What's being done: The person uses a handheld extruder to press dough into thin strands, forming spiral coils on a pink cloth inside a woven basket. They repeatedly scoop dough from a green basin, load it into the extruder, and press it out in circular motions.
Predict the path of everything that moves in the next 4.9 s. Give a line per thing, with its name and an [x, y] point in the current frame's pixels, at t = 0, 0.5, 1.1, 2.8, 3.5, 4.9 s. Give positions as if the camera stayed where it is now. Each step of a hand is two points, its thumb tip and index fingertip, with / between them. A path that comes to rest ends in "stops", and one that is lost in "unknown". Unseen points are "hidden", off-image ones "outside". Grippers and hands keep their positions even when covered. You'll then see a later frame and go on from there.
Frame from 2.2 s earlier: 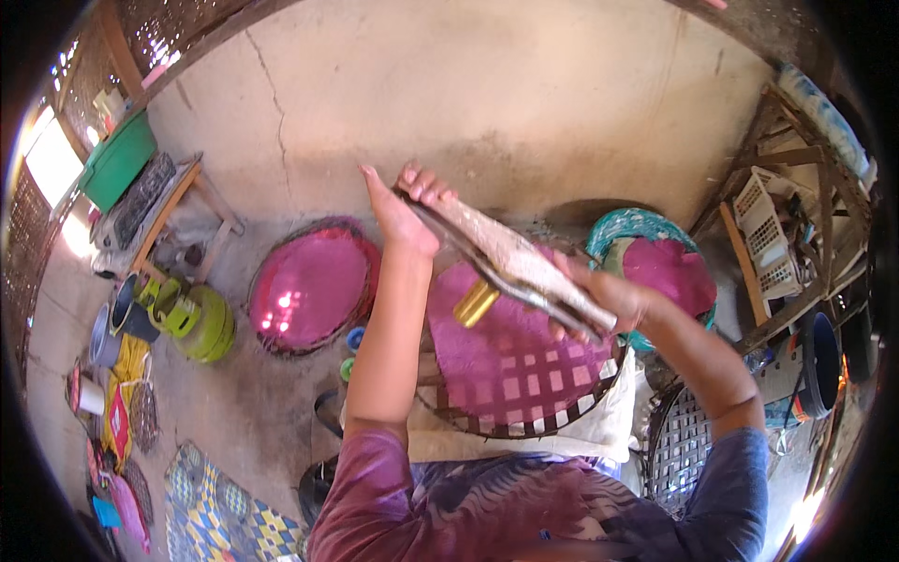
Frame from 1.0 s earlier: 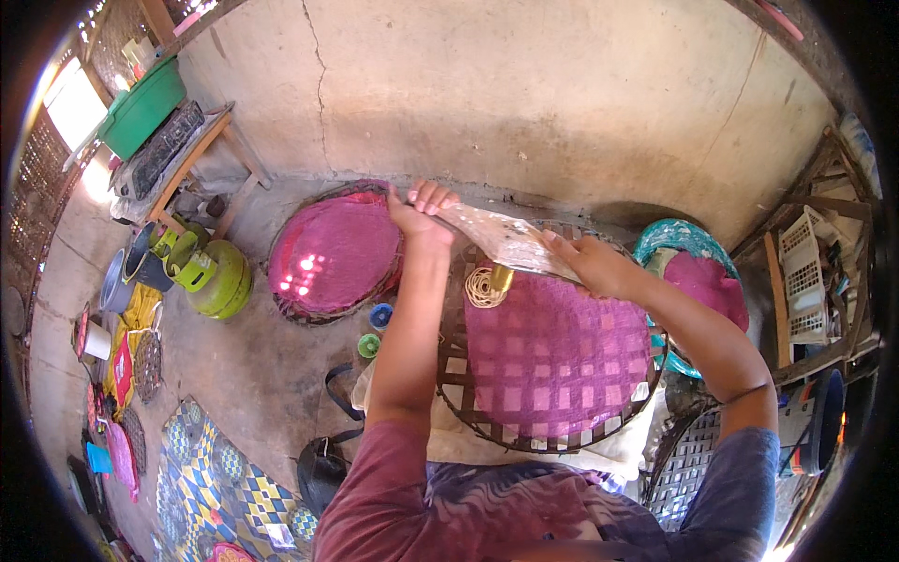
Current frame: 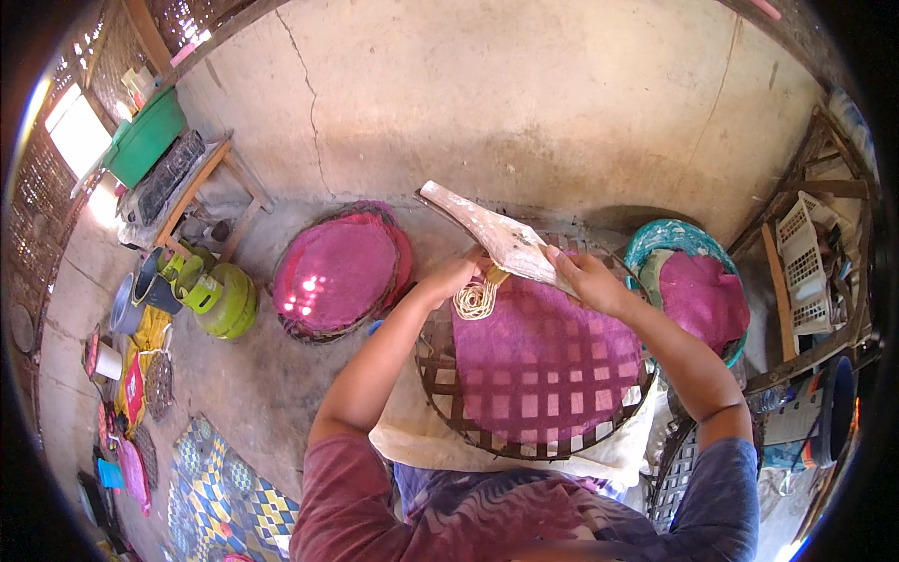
dark wooden extruder body with brass nozzle: [499, 273] [529, 255] hidden [355, 178] [537, 254] [466, 226]
pale wooden extruder plunger: [510, 243] [547, 232] [505, 329] [418, 245] [444, 223] [371, 287]
dough-covered knife: hidden hidden hidden [652, 333] [665, 291] [528, 298]
left hand: [483, 245]/[491, 268] [471, 271]/[472, 263] [517, 370]/[522, 328] [410, 188]/[390, 174] [529, 234]/[525, 218] [474, 228]/[462, 207]
right hand: [551, 247]/[553, 278] [591, 246]/[579, 277] [584, 340]/[563, 354] [663, 349]/[665, 348] [722, 322]/[708, 332] [560, 350]/[553, 318]

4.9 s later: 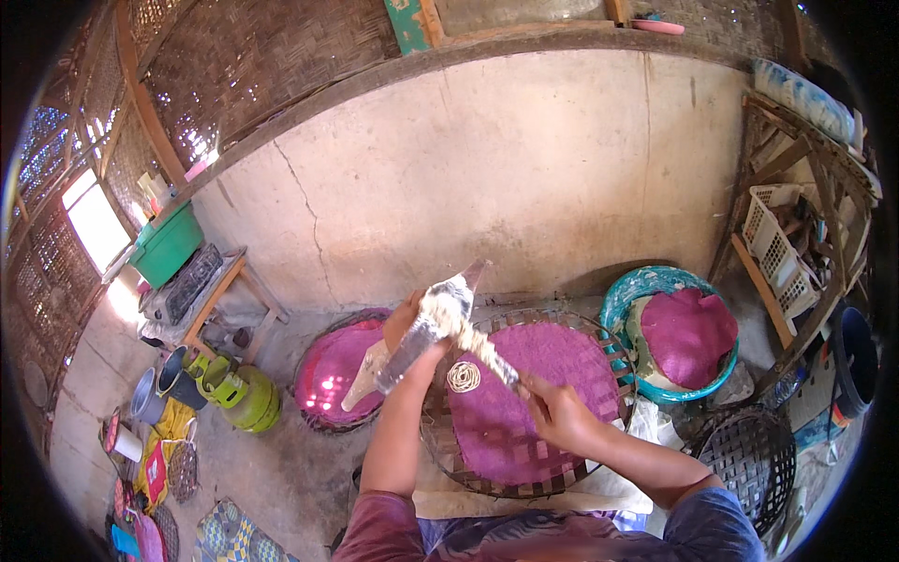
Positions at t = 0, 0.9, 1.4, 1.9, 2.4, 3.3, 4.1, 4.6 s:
dark wooden extruder body with brass nozzle: [440, 315] [465, 342] [429, 319] [393, 298] [371, 278] [338, 337] [456, 335] [497, 421]
pale wooden extruder plunger: [374, 368] [367, 361] [368, 390] [407, 348] [445, 407] [436, 302] [539, 434] [577, 367]
dough-covered knife: [494, 361] [521, 336] [505, 323] [505, 362] [495, 361] [487, 374] hidden hidden
left hand: [446, 316]/[435, 301] [460, 335]/[452, 324] [445, 317]/[430, 301] [404, 295]/[390, 283] [371, 293]/[377, 295] [360, 319]/[352, 315] [460, 346]/[468, 346] [529, 430]/[524, 403]
right hand: [528, 397]/[518, 374] [588, 353]/[576, 333] [554, 360]/[544, 342] [552, 381]/[541, 390] [574, 339]/[544, 334] [536, 395]/[527, 391] [580, 399]/[519, 443] [573, 412]/[585, 342]

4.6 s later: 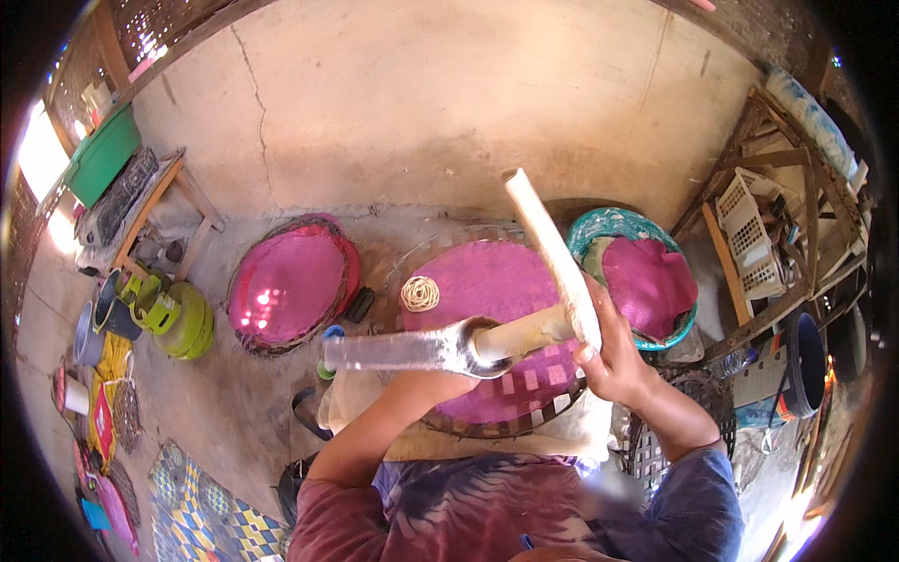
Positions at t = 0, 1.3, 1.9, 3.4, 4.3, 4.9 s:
dark wooden extruder body with brass nozzle: [464, 350] [450, 293] [425, 296] [464, 341] [471, 357] [446, 346]
pale wooden extruder plunger: [573, 298] [464, 247] [443, 256] [485, 299] [484, 326] [452, 310]
left hand: [500, 363]/[494, 331] [342, 218]/[372, 198] [305, 209]/[338, 196] [338, 251]/[378, 234] [350, 264]/[373, 268] [291, 284]/[305, 286]
right hand: [569, 350]/[581, 271] [491, 248]/[495, 297] [491, 266]/[502, 311] [527, 302]/[528, 344] [547, 332]/[549, 371] [482, 358]/[462, 360]

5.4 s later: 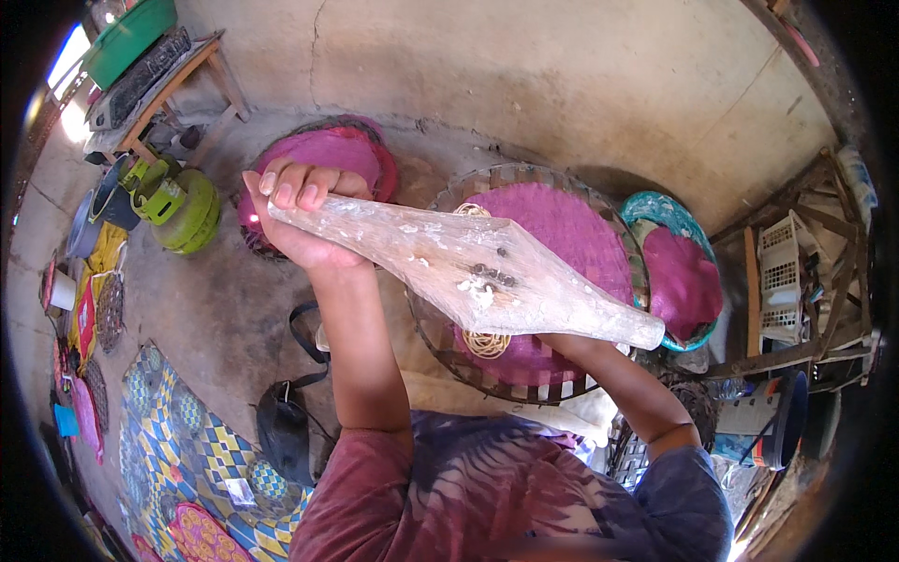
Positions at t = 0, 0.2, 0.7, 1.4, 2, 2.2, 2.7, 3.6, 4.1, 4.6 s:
dark wooden extruder body with brass nozzle: [501, 297] [502, 300] [504, 309] [590, 318] [575, 338] [572, 339] [577, 298] [619, 327] [615, 329] [606, 289]
pale wooden extruder plunger: [480, 274] [481, 281] [552, 294] [616, 296] [601, 317] [598, 317] [614, 294] [645, 313] [641, 310] [637, 281]
left hand: [244, 173]/[257, 196] [246, 172]/[261, 196] [344, 138]/[409, 153] [489, 169]/[521, 177] [484, 192]/[500, 208] [479, 196]/[484, 210] [473, 136]/[520, 164] [541, 180]/[568, 196] [548, 191]/[548, 206] [520, 127]/[552, 153]
right hand: [525, 309]/[522, 282] [524, 320]/[522, 297] [657, 310]/[583, 336] [666, 323]/[637, 350] [661, 313]/[600, 349] [634, 311]/[581, 340] [675, 314]/[620, 347] [688, 336]/[668, 371] [669, 316]/[616, 327] [680, 306]/[637, 321]

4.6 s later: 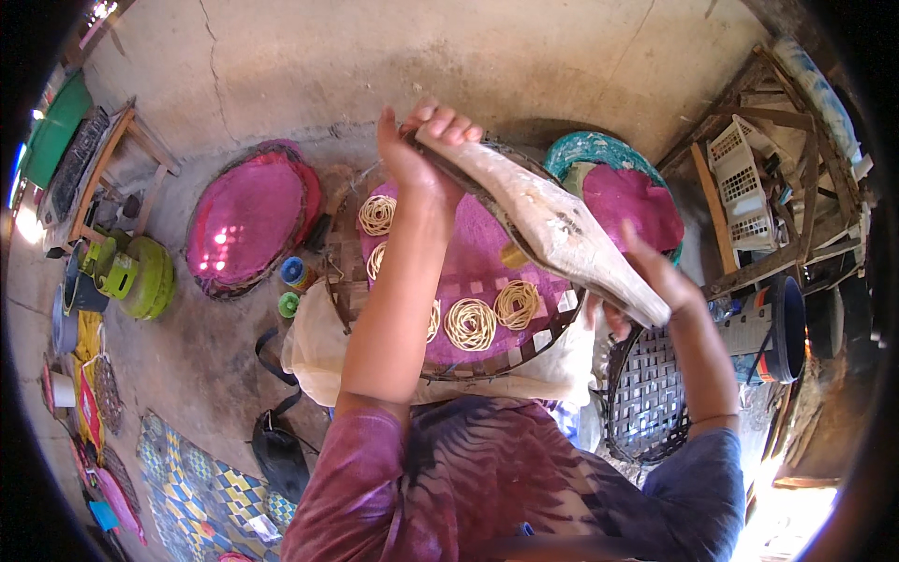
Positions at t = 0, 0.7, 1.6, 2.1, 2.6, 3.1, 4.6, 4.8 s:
dark wooden extruder body with brass nozzle: [523, 244] [570, 222] [564, 240] [514, 198] [519, 334] [465, 204] [447, 67] [437, 70]
pale wooden extruder plunger: [555, 228] [591, 204] [578, 214] [556, 171] [500, 304] [569, 185] [513, 128] [507, 129]
left hand: [390, 109]/[421, 124] [466, 112]/[482, 120] [457, 133]/[455, 149] [395, 80]/[461, 80] [528, 314]/[526, 289] [476, 233]/[471, 212] [479, 90]/[465, 59] [472, 92]/[462, 64]
right hand: [614, 242]/[573, 269] [636, 212]/[639, 261] [594, 233]/[561, 251] [635, 231]/[600, 218] [518, 215]/[481, 205] [525, 102]/[525, 70] [572, 223]/[573, 217] [570, 233]/[571, 232]

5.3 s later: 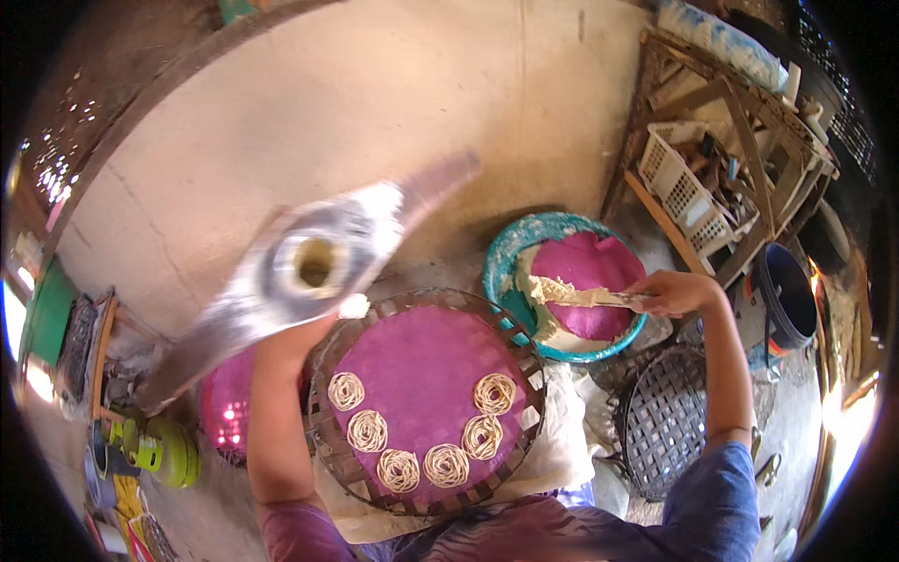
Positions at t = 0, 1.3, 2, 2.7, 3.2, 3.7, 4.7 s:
dark wooden extruder body with brass nozzle: [312, 264] [343, 346] [298, 332] [326, 331] [293, 307] [271, 306] [389, 427]
pale wooden extruder plunger: [351, 306] [254, 398] [238, 407] [254, 410] [256, 416] [312, 411] [486, 373]
dough-covered knife: [590, 296] [372, 365] [389, 362] [417, 356] [392, 323] [512, 267] hidden
left hand: [348, 270]/[329, 230] [351, 349]/[326, 319] [307, 328]/[289, 312] [344, 339]/[324, 317] [316, 302]/[301, 284] [274, 312]/[262, 299] [424, 431]/[403, 399]
right hand: [635, 305]/[627, 304] [450, 363]/[401, 339] [484, 362]/[439, 336] [500, 362]/[462, 337] [460, 372]/[434, 335] [554, 321]/[547, 300] [480, 428]/[482, 331]

